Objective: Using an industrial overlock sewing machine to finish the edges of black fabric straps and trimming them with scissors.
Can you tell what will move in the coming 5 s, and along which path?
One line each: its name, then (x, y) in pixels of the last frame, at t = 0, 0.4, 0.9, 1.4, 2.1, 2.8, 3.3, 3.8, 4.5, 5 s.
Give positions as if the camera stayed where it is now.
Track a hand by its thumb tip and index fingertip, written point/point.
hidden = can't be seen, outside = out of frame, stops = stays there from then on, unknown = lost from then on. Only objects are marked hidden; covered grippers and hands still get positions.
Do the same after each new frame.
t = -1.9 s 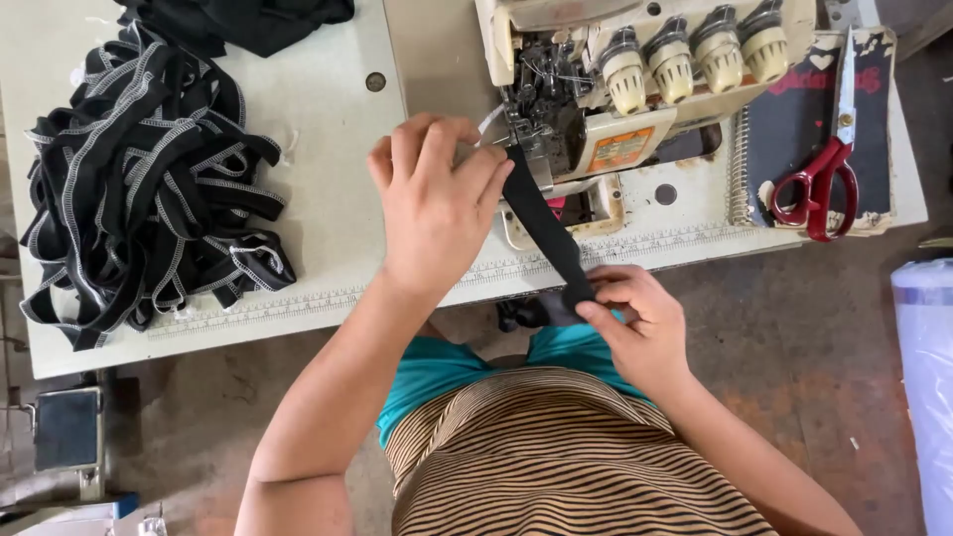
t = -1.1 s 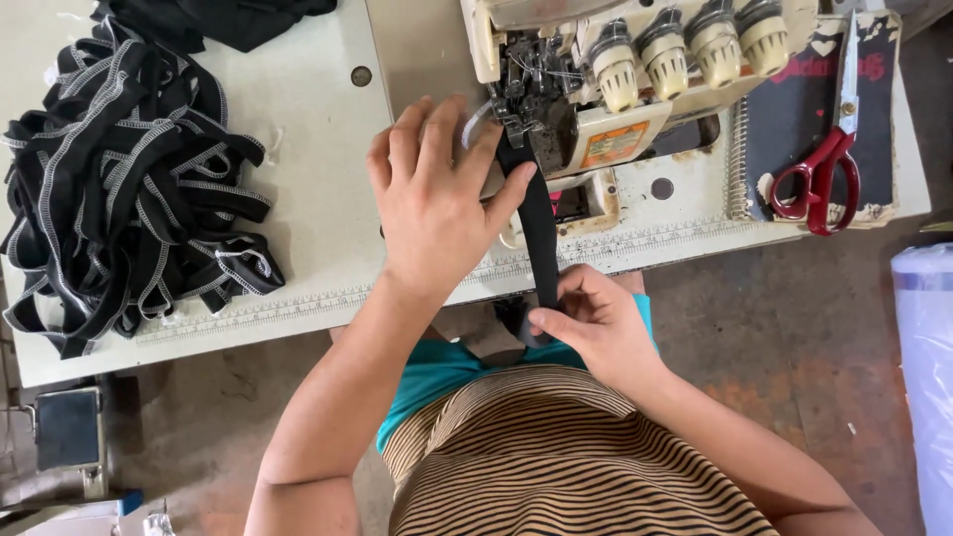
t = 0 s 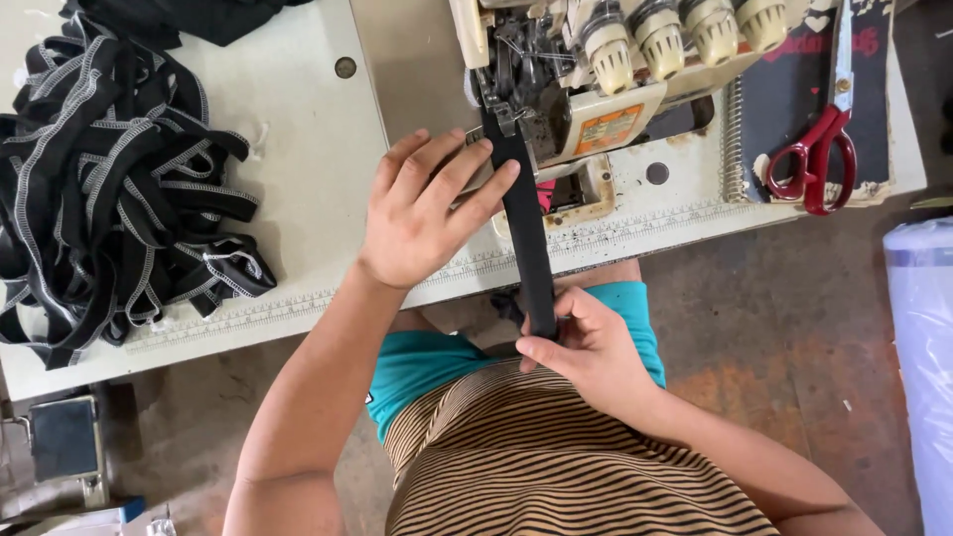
left hand: (506, 200)/(515, 164) (508, 196)/(518, 165) (484, 165)/(516, 168) (507, 197)/(519, 166) (508, 194)/(518, 165) (505, 191)/(518, 165) (488, 173)/(512, 168) stops
right hand: (521, 347)/(539, 336) (523, 331)/(539, 330) (532, 361)/(555, 361) (518, 322)/(543, 319) (532, 331)/(555, 330) (515, 341)/(532, 331) (509, 313)/(537, 322) (518, 318)/(551, 321) (516, 321)/(538, 321) (524, 355)/(549, 354)

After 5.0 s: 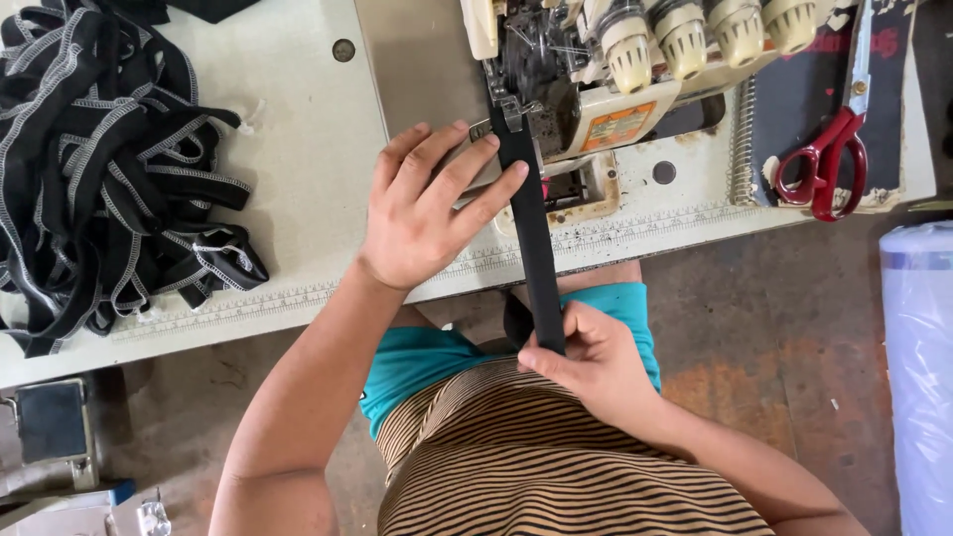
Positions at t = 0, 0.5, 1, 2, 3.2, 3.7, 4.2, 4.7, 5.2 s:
right hand: (524, 356)/(550, 355) (522, 341)/(543, 338) (513, 299)/(529, 295) (528, 368)/(547, 371) (514, 328)/(540, 332) (509, 301)/(536, 298) (524, 354)/(543, 355) (522, 346)/(539, 340) (517, 315)/(539, 317)

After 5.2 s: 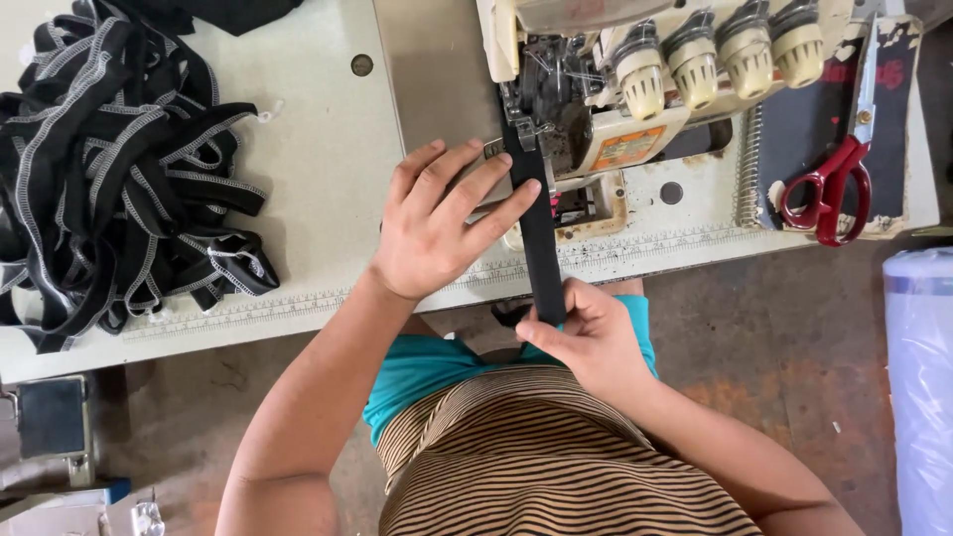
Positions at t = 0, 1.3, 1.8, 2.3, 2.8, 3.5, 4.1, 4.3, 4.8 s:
right hand: (524, 328)/(545, 330) (528, 323)/(555, 323) (533, 359)/(550, 355) (532, 347)/(548, 345) (523, 319)/(544, 322) (521, 322)/(542, 322) (524, 322)/(545, 322) (525, 331)/(549, 333) (524, 314)/(551, 314)

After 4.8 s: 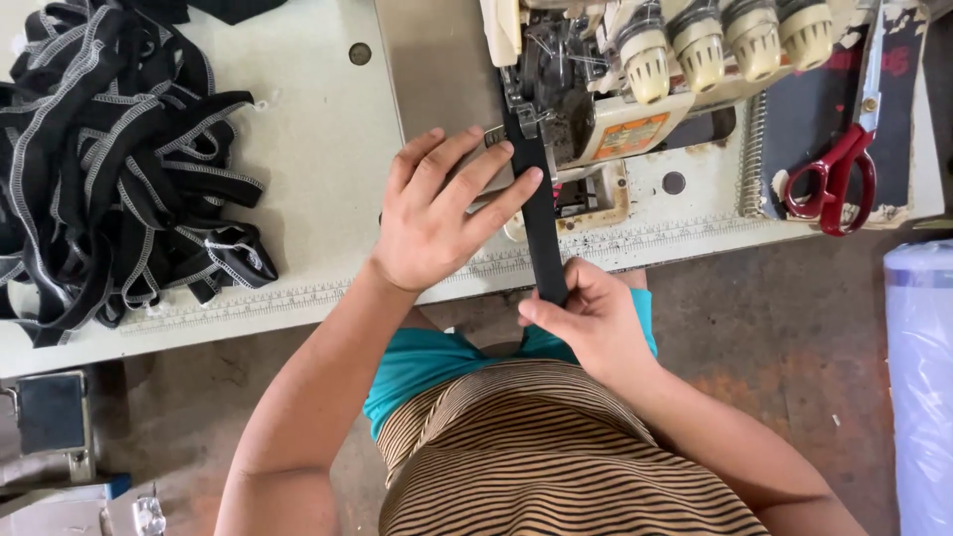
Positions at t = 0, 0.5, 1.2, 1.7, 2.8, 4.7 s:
black overlocked fabric strap: (541, 226) (546, 239) (548, 251) (556, 264) (541, 224) outside
left hand: (503, 177)/(533, 171) (498, 180)/(535, 173) (569, 359)/(589, 336) (566, 371)/(600, 352) (510, 171)/(542, 175) outside
right hand: (525, 307)/(552, 307) (537, 340)/(556, 340) (557, 393)/(587, 378) (602, 416)/(643, 369) (549, 313)/(550, 304) (838, 153)/(874, 138)

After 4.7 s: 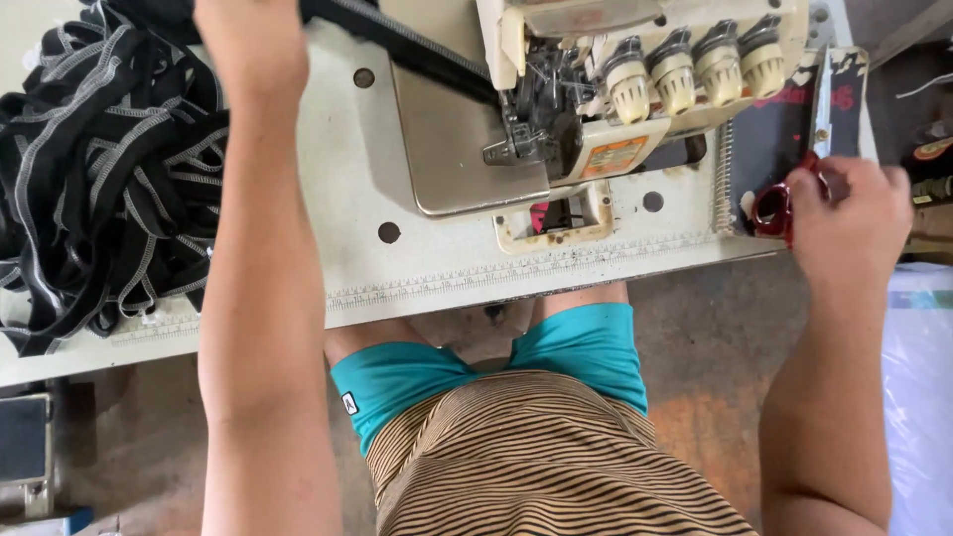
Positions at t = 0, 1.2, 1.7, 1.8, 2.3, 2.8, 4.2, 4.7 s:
black overlocked fabric strap: (380, 33) (257, 266) (243, 179) (286, 133) (293, 136) (271, 169) (405, 292) outside
red-handled scissors: (816, 161) (553, 315) (647, 302) (820, 268) (837, 157) (817, 155) stops
left hand: outside (167, 305)/(104, 266) (182, 100)/(137, 44) (277, 39)/outside (251, 102)/(245, 94) (276, 103)/(254, 100) (361, 251)/(364, 234) outside
right hand: (793, 180)/(823, 167) (620, 365)/(551, 309) (706, 392)/(655, 287) (831, 371)/(782, 314) (797, 174)/(838, 152) (770, 193)/(797, 180) (473, 307)/(438, 264) (583, 233)/(578, 225)

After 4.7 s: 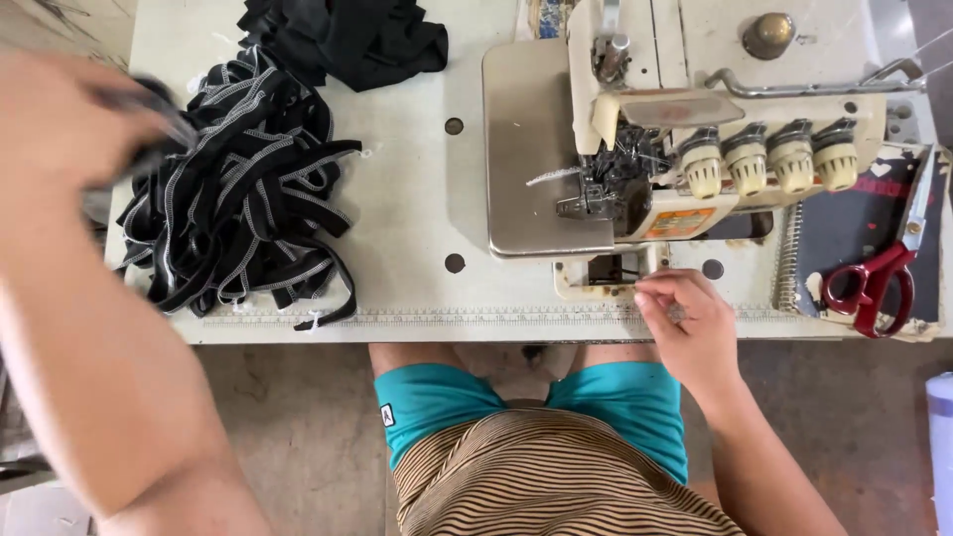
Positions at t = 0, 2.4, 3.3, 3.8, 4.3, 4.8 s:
black overlocked fabric strap: (152, 127) (184, 218) stops
red-handled scissors: (901, 253) (901, 253) (906, 258) (781, 400) (707, 410) (705, 415)
wide black fabric strip: (365, 40) (389, 455) (585, 365) (592, 311) (594, 357) (566, 372)
left hand: (178, 122)/(144, 91) (146, 413)/(176, 325) (564, 365)/(564, 234) (555, 294)/(611, 184) (577, 345)/(658, 244) (601, 342)/(617, 327)
right hand: (643, 296)/(639, 287) (576, 424)/(577, 420) (884, 305)/(899, 323) (799, 467)/(798, 467) (779, 500)/(733, 459) (807, 498)/(734, 476)

